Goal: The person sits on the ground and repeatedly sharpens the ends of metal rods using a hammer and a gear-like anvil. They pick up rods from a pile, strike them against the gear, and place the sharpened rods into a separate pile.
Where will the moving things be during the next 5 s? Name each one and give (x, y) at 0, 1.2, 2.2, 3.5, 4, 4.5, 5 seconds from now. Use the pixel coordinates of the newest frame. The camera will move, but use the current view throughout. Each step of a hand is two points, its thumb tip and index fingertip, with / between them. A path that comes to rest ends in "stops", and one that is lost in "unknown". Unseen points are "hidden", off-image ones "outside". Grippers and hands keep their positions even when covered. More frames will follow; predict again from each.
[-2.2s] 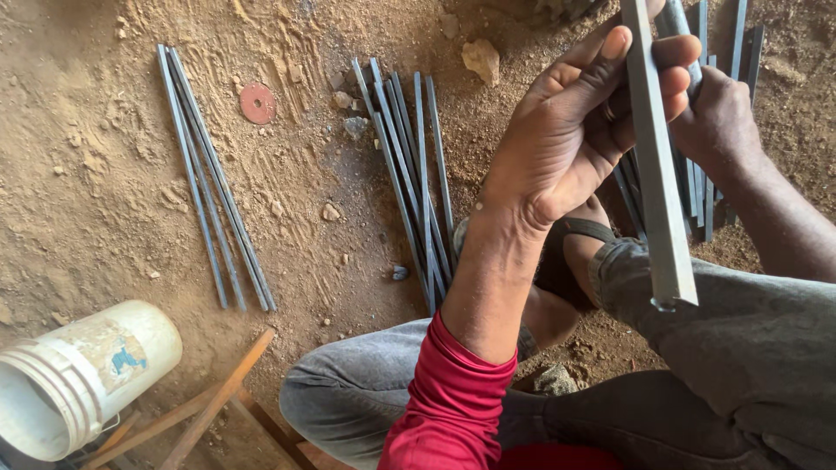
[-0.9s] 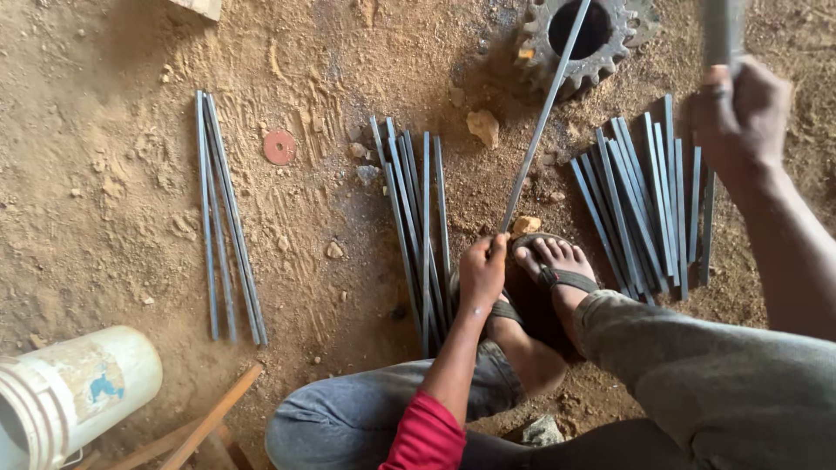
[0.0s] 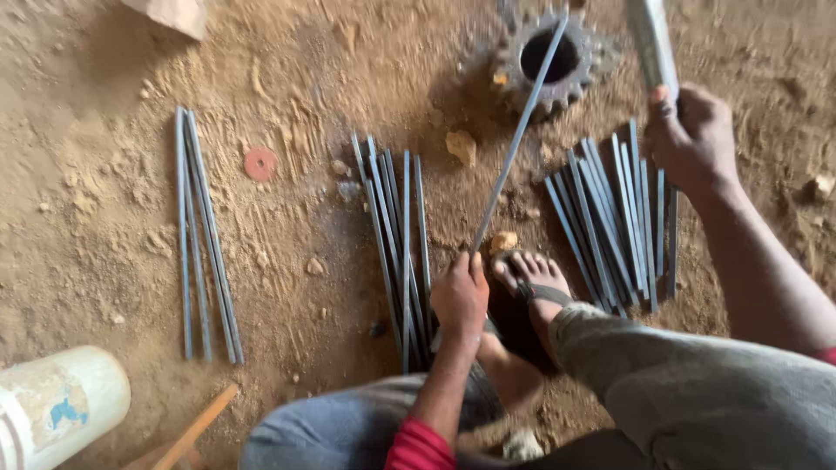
square metal rod: (521, 131) (578, 223) (527, 132) (527, 132) (567, 167) (595, 221) (550, 200)
metal-handled hammer: (656, 55) (620, 147) (647, 128) (646, 61) (617, 125) (623, 148) (620, 140)
left hand: (477, 255)/(471, 260) (539, 163)/(574, 170) (516, 172)/(518, 189) (487, 256)/(484, 266) (563, 185)/(576, 194) (561, 154)/(596, 157) (542, 250)/(557, 263)
right hand: (662, 86)/(651, 110) (618, 173)/(626, 194) (645, 163)/(642, 192) (659, 98)/(663, 131) (626, 177)/(632, 196) (620, 179)/(631, 197) (626, 181)/(629, 203)

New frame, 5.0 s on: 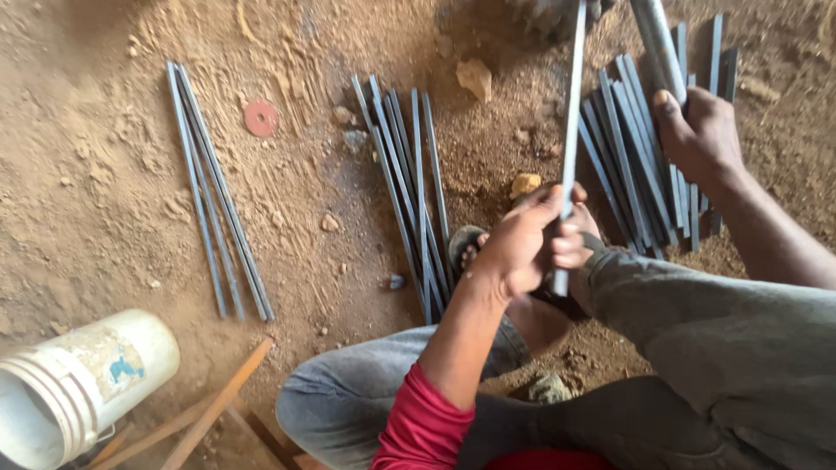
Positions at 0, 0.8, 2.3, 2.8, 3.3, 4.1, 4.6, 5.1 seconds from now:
square metal rod: (572, 124) outside (606, 43) (638, 88) (585, 70) outside (559, 29) (573, 49)
metal-handled hammer: (658, 46) (670, 10) (669, 17) (676, 39) (681, 30) outside outside (671, 14)
left hand: (563, 184)/(580, 196) outside/(583, 42) (592, 48)/(613, 42) (598, 31)/(630, 28) (584, 52)/(608, 58) (567, 28)/(568, 67) (520, 170)/(523, 190) (549, 137)/(570, 146)
right hand: (664, 97)/(666, 123) (720, 43)/(724, 58) (675, 81)/(683, 96) (674, 86)/(679, 102) (686, 85)/(686, 115) (708, 34)/(700, 54) (722, 13)/(711, 47) (673, 80)/(681, 102)

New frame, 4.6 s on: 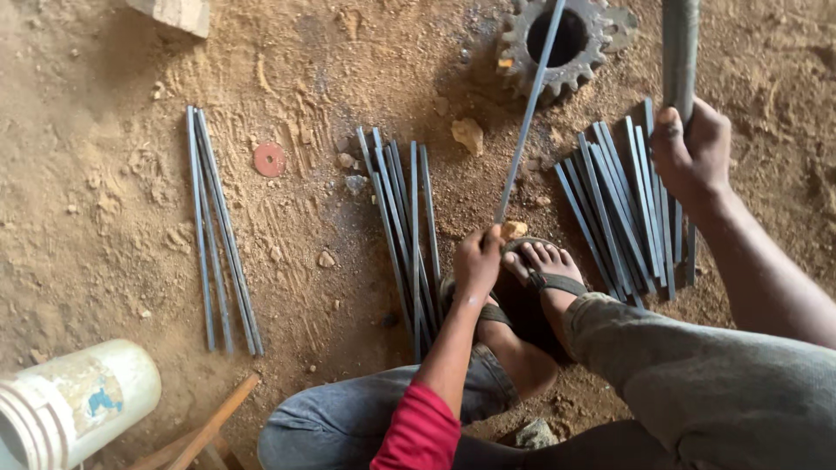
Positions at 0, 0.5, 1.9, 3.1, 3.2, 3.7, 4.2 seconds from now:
square metal rod: (530, 107) (540, 127) (520, 136) (601, 198) (601, 205) (602, 217) (539, 174)
metal-handled hammer: (679, 55) (624, 102) (663, 96) (626, 113) (629, 120) (637, 126) (630, 121)
left hand: (498, 225)/(500, 244) (521, 199)/(539, 208) (485, 243)/(496, 251) (572, 165)/(593, 151) (569, 162)/(590, 138) (563, 150)/(599, 127) (534, 168)/(556, 165)
right hand: (660, 107)/(655, 131) (628, 156)/(637, 173) (661, 139)/(662, 166) (628, 163)/(633, 166) (627, 170)/(632, 167) (627, 177)/(635, 170) (631, 158)/(637, 173)

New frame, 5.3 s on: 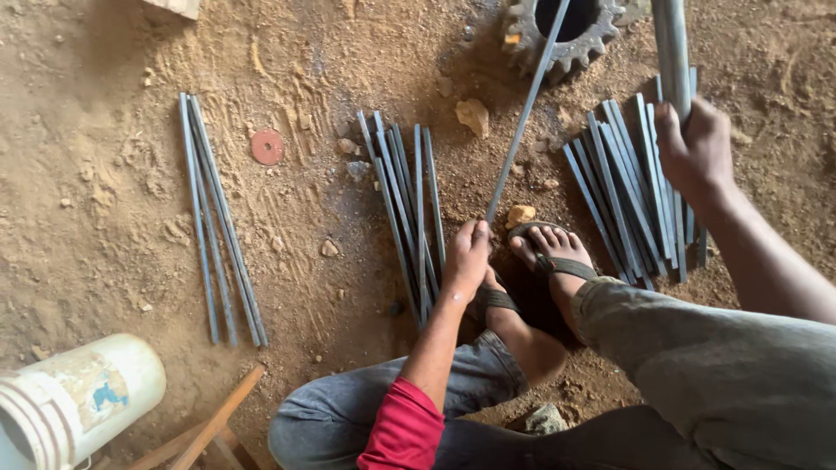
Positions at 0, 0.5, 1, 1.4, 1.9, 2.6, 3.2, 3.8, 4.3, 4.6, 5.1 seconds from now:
square metal rod: (528, 107) (597, 161) (621, 183) (581, 162) (556, 45) (551, 95) (617, 189) (551, 150) (525, 115) (529, 110) (542, 136)
metal-handled hammer: (671, 52) (644, 85) (649, 103) (648, 101) (750, 66) (632, 79) (635, 94) (638, 89) (692, 77) (671, 46) (636, 83)
left hand: (483, 222)/(491, 236) (581, 162)/(594, 130) (576, 136)/(602, 114) (557, 135)/(585, 134) (552, 53)/(549, 89) (543, 112)/(560, 123) (583, 131)/(620, 116) (545, 163)/(560, 150) (485, 240)/(479, 206) (489, 240)/(481, 209) (529, 201)/(531, 179)
right hand: (661, 110)/(662, 128) (642, 137)/(648, 142) (643, 145)/(661, 154) (651, 139)/(660, 154) (715, 110)/(701, 124) (639, 138)/(648, 156) (635, 153)/(648, 152) (638, 139)/(647, 159) (685, 121)/(679, 143) (670, 73)/(671, 97) (647, 145)/(654, 158)

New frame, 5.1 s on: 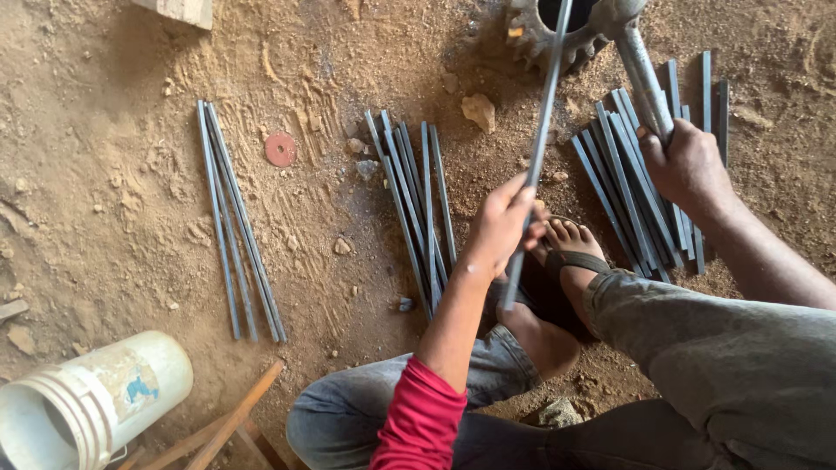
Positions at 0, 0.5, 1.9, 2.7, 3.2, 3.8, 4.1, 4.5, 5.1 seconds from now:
square metal rod: (542, 131) (605, 181) (547, 81) (614, 167) (622, 182) (566, 170) (530, 124) (530, 125) (587, 137)
metal-handled hammer: (640, 72) (658, 104) (665, 48) (652, 85) (660, 104) (658, 96) (664, 80) (667, 56) (649, 74)
left hand: (530, 197)/(532, 174) (567, 134)/(585, 116) (536, 89)/(556, 107) (579, 140)/(594, 97) (574, 128)/(605, 130) (552, 162)/(579, 157) (500, 219)/(515, 226) (498, 233)/(512, 241) (572, 148)/(610, 143)
right hand: (654, 135)/(662, 148) (657, 140)/(669, 148) (674, 75)/(676, 88) (646, 139)/(656, 133) (650, 135)/(660, 141) (656, 126)/(670, 147) (670, 121)/(687, 153) (668, 77)/(670, 97) (657, 136)/(669, 145)

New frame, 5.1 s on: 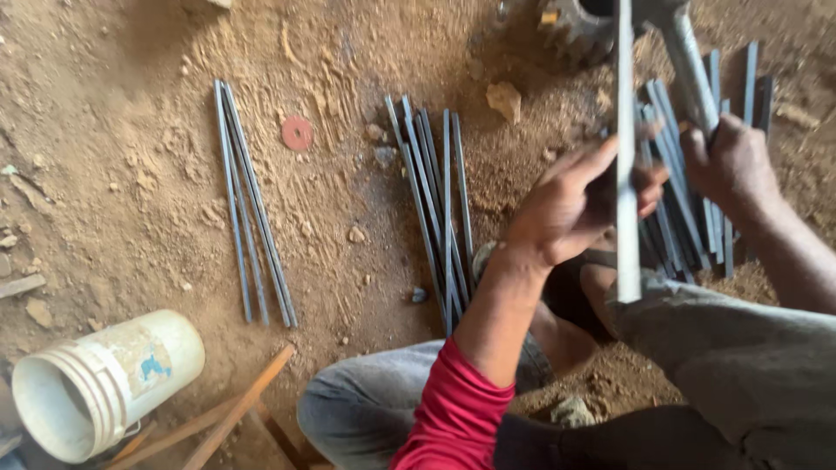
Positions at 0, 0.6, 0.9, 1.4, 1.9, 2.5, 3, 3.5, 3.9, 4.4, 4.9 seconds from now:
square metal rod: (626, 131) (657, 152) (648, 149) (597, 35) (593, 37) outside (524, 57) (623, 150) (632, 191) (622, 195) (583, 70)
metal-handled hammer: (688, 65) (690, 84) (691, 88) (772, 48) (703, 32) (680, 48) (681, 53) (685, 62) (699, 97) (702, 102) (721, 59)
left hand: (608, 142)/(650, 137) (611, 110)/(676, 116) (607, 109)/(660, 126) (594, 59)/(595, 76) (587, 67)/(600, 81) outside (520, 74)/(525, 83) (609, 115)/(638, 106) (600, 96)/(631, 107) (597, 122)/(628, 116) (562, 119)/(575, 144)
right hand: (692, 132)/(704, 142) (686, 132)/(704, 145) (691, 131)/(705, 149) (746, 101)/(754, 121) (703, 102)/(711, 119) (685, 115)/(695, 131) (687, 116)/(696, 132) (688, 119)/(700, 133) (691, 122)/(704, 136) (695, 121)/(707, 137) (720, 107)/(726, 137)

